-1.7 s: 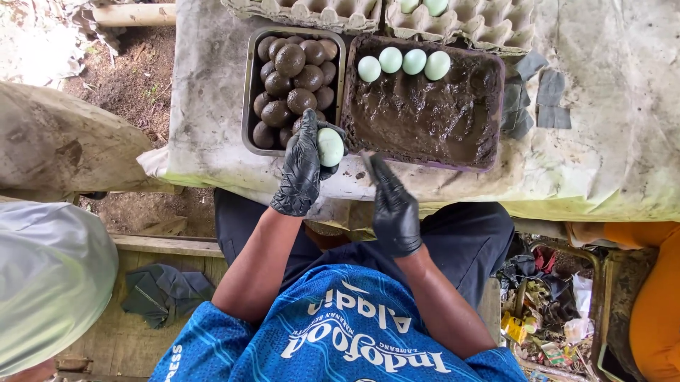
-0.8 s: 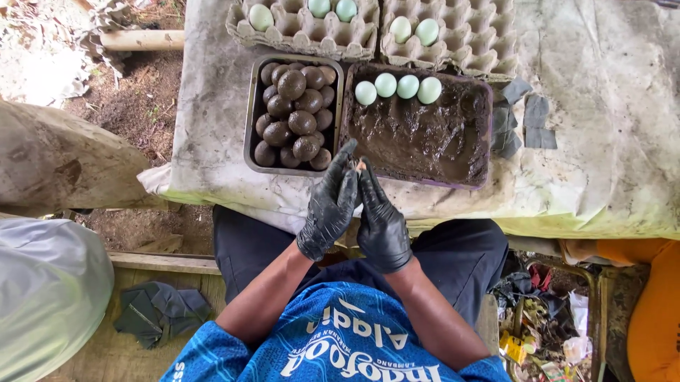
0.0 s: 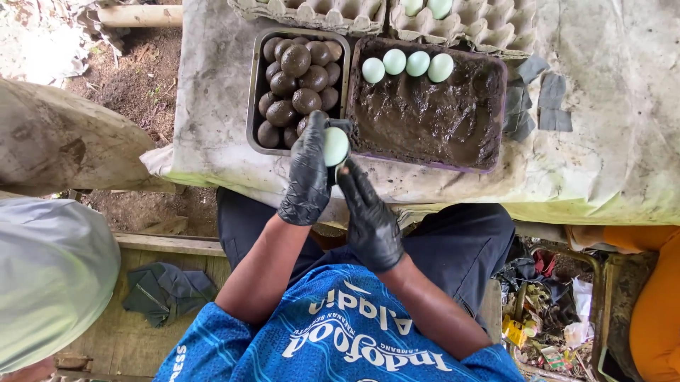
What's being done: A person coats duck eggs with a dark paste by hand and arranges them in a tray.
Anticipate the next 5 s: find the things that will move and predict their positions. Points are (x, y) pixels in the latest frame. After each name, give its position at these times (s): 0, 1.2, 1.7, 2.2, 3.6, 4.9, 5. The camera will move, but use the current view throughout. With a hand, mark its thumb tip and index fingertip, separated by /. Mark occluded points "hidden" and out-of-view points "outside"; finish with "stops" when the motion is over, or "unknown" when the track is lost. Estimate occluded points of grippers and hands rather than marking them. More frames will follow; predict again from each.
pale blue-green duck egg: (334, 146) (361, 155) (357, 151) (351, 145) (354, 152) stops
small grey sandpaper piece: (340, 172) (365, 156) (366, 180) (369, 167) hidden (383, 175) (409, 153)
left hand: (321, 112)/(341, 127) (352, 122)/(361, 134) (352, 124)/(360, 131) (340, 112)/(361, 120) (345, 120)/(358, 136) (348, 120)/(361, 135) (351, 120)/(364, 142)
right hand: (359, 203)/(347, 175) (354, 168)/(363, 142) (355, 176)/(359, 142) (363, 166)/(375, 132) (375, 182)/(369, 148) (384, 183)/(386, 153) (409, 157)/(411, 134)

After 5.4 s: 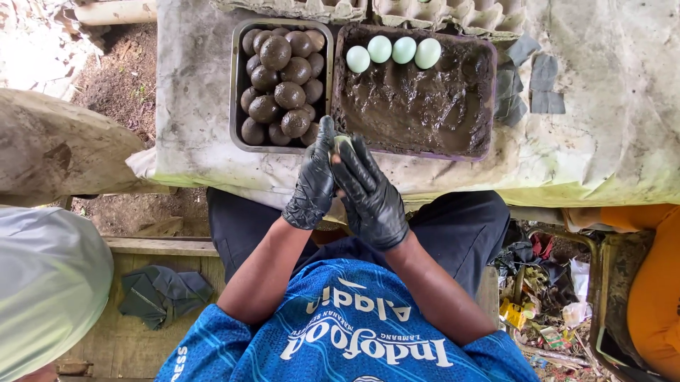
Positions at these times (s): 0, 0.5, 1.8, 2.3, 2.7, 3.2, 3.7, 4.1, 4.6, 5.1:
pale blue-green duck egg: (341, 145) (351, 161) (353, 173) (345, 157) (359, 161) (353, 151) (350, 151) (350, 142) (368, 153) (349, 129)
small grey sandpaper piece: (382, 135) (364, 128) (405, 116) (342, 186) (382, 126) (410, 145) (404, 142) (351, 162) (387, 126) (408, 114)
left hand: (344, 148)/(335, 126) (338, 126)/(352, 142) (353, 138)/(368, 145) (343, 119)/(359, 126) (367, 121)/(377, 134) (347, 109)/(360, 137) (343, 119)/(358, 142) (341, 118)/(360, 125) (370, 127)/(375, 140) (339, 98)/(362, 115)
right hand: (341, 188)/(331, 161) (362, 158)/(362, 137) (410, 127)/(407, 102) (351, 209)/(346, 180) (378, 145)/(378, 124) (405, 169)/(407, 138) (402, 162)/(400, 134) (353, 189)/(346, 162) (387, 141)/(386, 114) (400, 141)/(399, 111)

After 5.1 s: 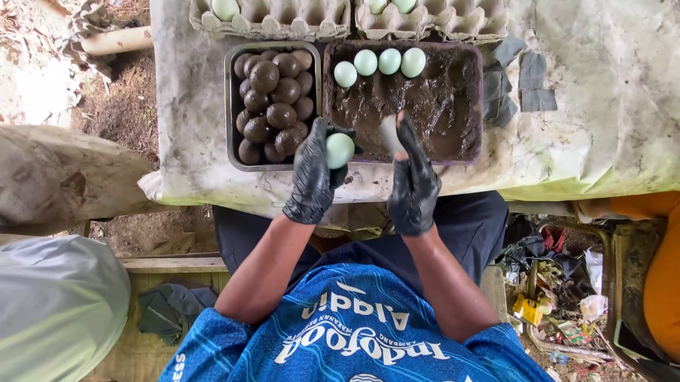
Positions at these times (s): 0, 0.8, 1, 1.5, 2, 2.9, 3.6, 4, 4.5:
pale blue-green duck egg: (338, 151) (339, 152) (333, 152) (334, 144) (336, 146) (343, 158) (352, 153) (327, 155) (336, 160)
small grey sandpaper piece: (390, 135) (375, 158) (371, 163) (338, 162) (330, 170) (375, 151) (380, 123) (327, 185) (339, 169)
left hand: (325, 123)/(349, 136) (325, 123)/(340, 135) (324, 116)/(343, 124) (321, 113)/(341, 128) (317, 114)/(340, 127) (338, 132)/(348, 138) (345, 120)/(359, 152) (303, 116)/(336, 128) (323, 133)/(345, 144)
right hand: (385, 160)/(381, 132) (342, 196)/(333, 169) (382, 178)/(378, 151) (340, 200)/(331, 172) (335, 196)/(328, 168) (384, 169)/(380, 142) (377, 138)/(374, 121) (335, 210)/(322, 190) (341, 180)/(331, 156)

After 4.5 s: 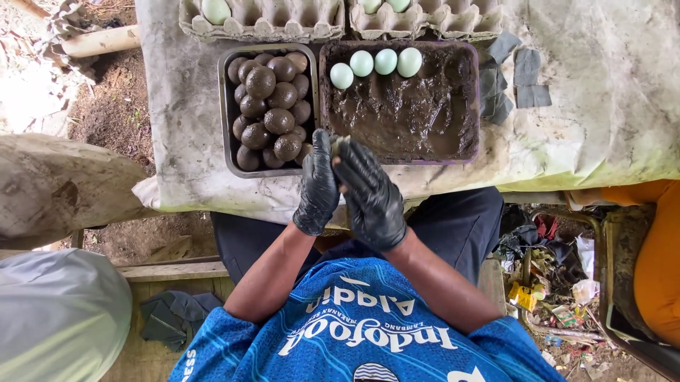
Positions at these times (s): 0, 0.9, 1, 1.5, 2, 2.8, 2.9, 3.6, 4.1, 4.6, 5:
pale blue-green duck egg: (336, 163) (352, 173) (351, 171) (344, 160) (325, 152) (299, 33) (289, 16) (297, 1) (300, 9) (304, 21) (300, 23)
small grey sandpaper piece: (341, 173) (365, 141) (343, 168) (379, 158) (476, 140) (478, 211) (474, 206) stops
left hand: (321, 136)/(344, 145) (346, 142)/(359, 156) (339, 139)/(351, 149) (333, 134)/(347, 138) (330, 146)/(331, 128) (305, 24)/(301, 17) (304, 6)/outside (314, 11)/outside (314, 22)/outside (306, 14)/(297, 3) (312, 6)/outside
right hand: (344, 185)/(332, 162) (367, 150)/(360, 136) (346, 169)/(340, 150) (377, 191)/(370, 172) (482, 142)/(478, 136) (485, 212)/(489, 202) (480, 212)/(483, 201) (478, 210)/(477, 199) stops

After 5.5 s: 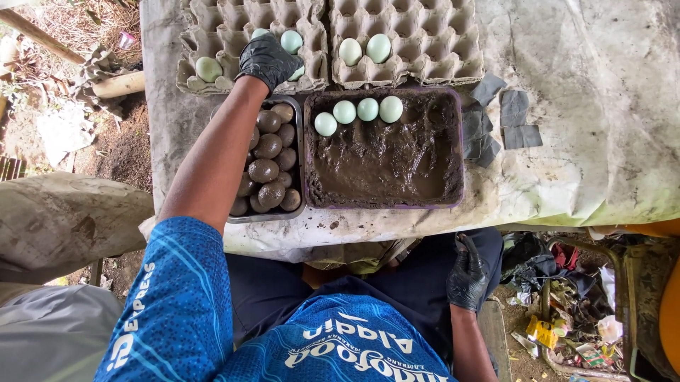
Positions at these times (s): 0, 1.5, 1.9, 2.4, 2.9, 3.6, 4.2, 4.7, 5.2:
cream-green duck egg: (208, 69) (208, 69) (208, 69) (208, 69) (208, 69) (207, 69) (213, 65) (180, 57) (280, 190)
small grey sandpaper piece: (460, 246) (459, 246) (459, 245) (458, 244) (458, 245) (456, 244) (459, 243) (463, 244) (416, 236)
left hand: (305, 58)/(275, 44) (282, 70)/(291, 50) (282, 71)/(282, 52) (289, 80)/(293, 47) (282, 75)/(289, 52) (204, 79)/(206, 48) (208, 76)/(212, 50) (184, 61)/(184, 49) (312, 194)/(300, 174)
right hand: (460, 247)/(460, 234) (462, 249)/(461, 238) (461, 248)/(461, 236) (460, 248)/(460, 237) (460, 248)/(459, 236) (459, 246)/(457, 235) (457, 244)/(457, 233) (476, 248)/(477, 238) (437, 239)/(441, 226)

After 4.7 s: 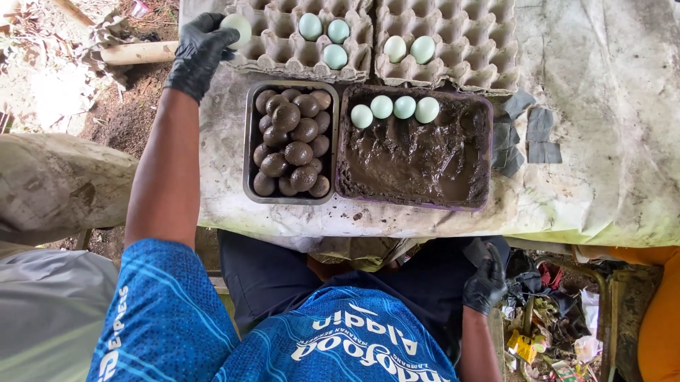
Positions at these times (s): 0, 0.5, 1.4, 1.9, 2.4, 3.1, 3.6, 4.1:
cream-green duck egg: (236, 31) (339, 171) (354, 221) (356, 217) (359, 214) (355, 221) (339, 207) hidden
small grey sandpaper piece: (476, 251) (446, 237) (441, 218) (366, 221) (357, 238) (361, 202) (348, 207) (354, 211)
left hand: (237, 36)/(236, 24) (366, 182)/(354, 161) (356, 194)/(368, 206) (353, 197)/(361, 190) (363, 211)/(363, 178) (350, 191)/(357, 181) (327, 183)/(334, 174) (339, 195)/(349, 171)
right hand: (488, 256)/(490, 247) (467, 241)/(472, 229) (442, 226)/(453, 212) (368, 239)/(362, 205) (360, 256)/(359, 222) (372, 234)/(362, 206) (356, 244)/(347, 216) (358, 234)/(357, 199)

